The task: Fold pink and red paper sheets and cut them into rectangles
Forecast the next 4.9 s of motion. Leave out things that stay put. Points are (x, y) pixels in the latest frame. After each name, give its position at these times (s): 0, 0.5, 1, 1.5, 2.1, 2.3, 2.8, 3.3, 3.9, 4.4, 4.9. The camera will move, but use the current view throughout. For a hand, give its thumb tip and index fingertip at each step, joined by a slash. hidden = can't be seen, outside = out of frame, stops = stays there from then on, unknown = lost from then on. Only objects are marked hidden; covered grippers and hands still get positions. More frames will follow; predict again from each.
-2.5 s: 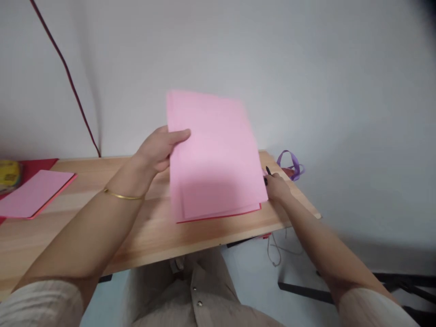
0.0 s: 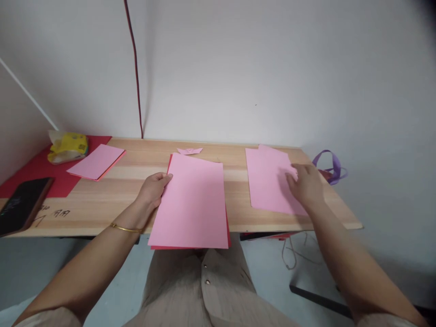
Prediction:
pink paper sheet: (192, 201) (198, 193) (264, 182) (275, 184) (275, 179) (273, 179) (276, 179) stops
red paper sheet: (187, 248) (190, 197) (186, 216) (190, 213) (195, 210) (195, 207) (195, 207) (195, 207) (202, 200) (205, 196) (205, 193)
left hand: (177, 175)/(169, 180) (175, 174)/(166, 176) (176, 183)/(172, 183) (149, 240)/(170, 208) (157, 229)/(174, 212) (159, 229)/(176, 211) (152, 232)/(166, 201) (158, 232)/(183, 218) (179, 226)/(181, 219) (179, 210)/(169, 190) (180, 207)/(182, 199)
right hand: (286, 174)/(287, 168) (227, 180)/(232, 187) (285, 168)/(288, 179) (281, 174)/(282, 169) (273, 200)/(273, 184) (286, 190)/(292, 183) (286, 184)/(299, 184) unknown

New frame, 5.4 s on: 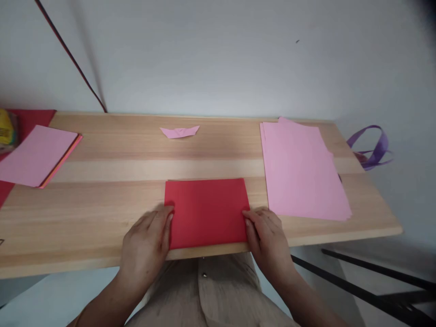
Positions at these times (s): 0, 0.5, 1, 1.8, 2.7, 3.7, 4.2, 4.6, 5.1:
left hand: (170, 218)/(174, 207) (171, 215)/(174, 205) (171, 216)/(174, 205) (171, 215)/(174, 205) (169, 216)/(172, 206) (194, 219)/(202, 205) (240, 279)/(236, 230) (190, 270)/(192, 239) (186, 264)/(193, 238)
right hand: (249, 222)/(242, 215) (250, 222)/(242, 216) (250, 221)/(243, 215) (250, 221)/(243, 218) (248, 222)/(244, 216) (250, 221)/(244, 220) (248, 222)/(243, 220) (247, 225)/(240, 218) (234, 255)/(231, 229)

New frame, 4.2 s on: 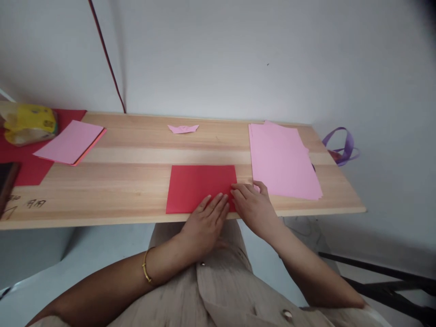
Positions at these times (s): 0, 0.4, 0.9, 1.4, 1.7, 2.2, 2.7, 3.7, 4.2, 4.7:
red paper sheet: (202, 188) (204, 189) (203, 188) (196, 197) (200, 200) (191, 185) (194, 182) (188, 181) stops
black-handled scissors: (314, 168) (314, 168) (314, 168) (314, 168) (314, 168) (314, 168) (314, 168) hidden hidden (313, 152)
left hand: (229, 244)/(227, 205) (188, 234)/(190, 210) (185, 229)/(191, 208) (168, 229)/(178, 221) (193, 223)/(193, 214) (188, 196)/(205, 204) (203, 237)/(204, 201) (176, 233)/(167, 196) (176, 229)/(168, 196) (180, 225)/(171, 192)
right hand: (235, 197)/(232, 196) (234, 197)/(229, 194) (225, 226)/(222, 204) (228, 224)/(222, 213) (224, 210)/(214, 208) (230, 197)/(237, 174) (199, 228)/(201, 199) (312, 168)/(313, 172) unknown

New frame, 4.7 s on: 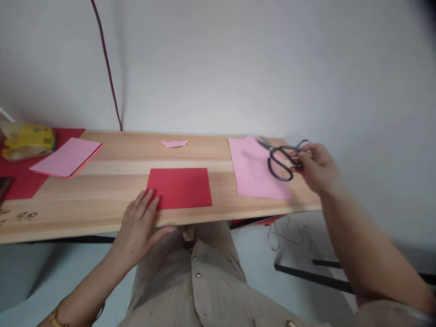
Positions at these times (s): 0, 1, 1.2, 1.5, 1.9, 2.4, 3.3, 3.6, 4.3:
black-handled scissors: (281, 158) (229, 202) (241, 201) (235, 205) (229, 204) (219, 197) (218, 200) (216, 201) (210, 201)
left hand: (172, 226)/(164, 197) (227, 224)/(223, 235) (187, 198)/(187, 189) (175, 197)/(175, 185) (175, 196)/(175, 186) unknown

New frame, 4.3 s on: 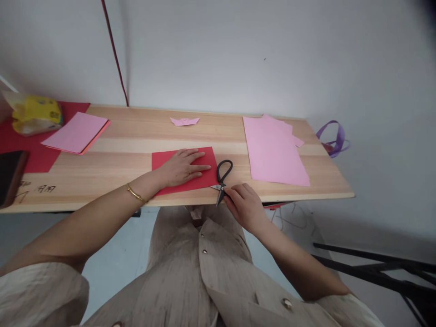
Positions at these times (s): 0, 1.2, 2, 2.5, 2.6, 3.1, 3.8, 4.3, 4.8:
black-handled scissors: (223, 183) (209, 184) (204, 186) (206, 186) (206, 187) (202, 187) (195, 190) (186, 190) (185, 191)
left hand: (200, 174)/(209, 168) (201, 174)/(207, 164) (199, 171)/(206, 163) (188, 173)/(196, 166) (186, 176)/(195, 168) (186, 177)/(194, 168) (187, 177)/(195, 165) (184, 172)/(194, 164) (183, 171)/(194, 163)
right hand: (226, 197)/(221, 191) (216, 197)/(213, 192) (209, 198)/(206, 194) (212, 197)/(209, 192) (212, 198)/(208, 192) (208, 199)/(205, 194) (202, 201)/(197, 196) (196, 201)/(192, 197) (193, 203)/(189, 197)

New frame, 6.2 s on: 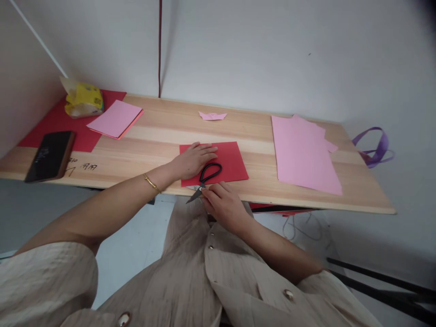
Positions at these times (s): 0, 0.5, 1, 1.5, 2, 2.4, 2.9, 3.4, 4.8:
red paper sheet: (212, 163) (211, 162) (186, 156) (198, 169) (209, 167) (213, 161) (214, 159) (233, 163) (234, 194)
red paper half sheet: hidden hidden hidden hidden hidden hidden hidden (172, 146) (183, 144)
black-handled scissors: (204, 183) (223, 179) (300, 152) (308, 155) stops
left hand: (206, 161)/(216, 159) (209, 161)/(214, 154) (181, 157)/(181, 149) (191, 185)/(192, 164) (184, 193)/(192, 183) (188, 179)/(189, 169) (183, 170)/(187, 167) (153, 167)/(153, 158) (225, 185)/(221, 179)
right hand: (202, 197)/(199, 193) (227, 194)/(222, 189) (295, 159)/(291, 159) (233, 201)/(228, 173) (225, 195)/(218, 192) (227, 183)/(232, 186) (231, 180)/(227, 178) (258, 181)/(248, 178) (261, 187)/(261, 192)

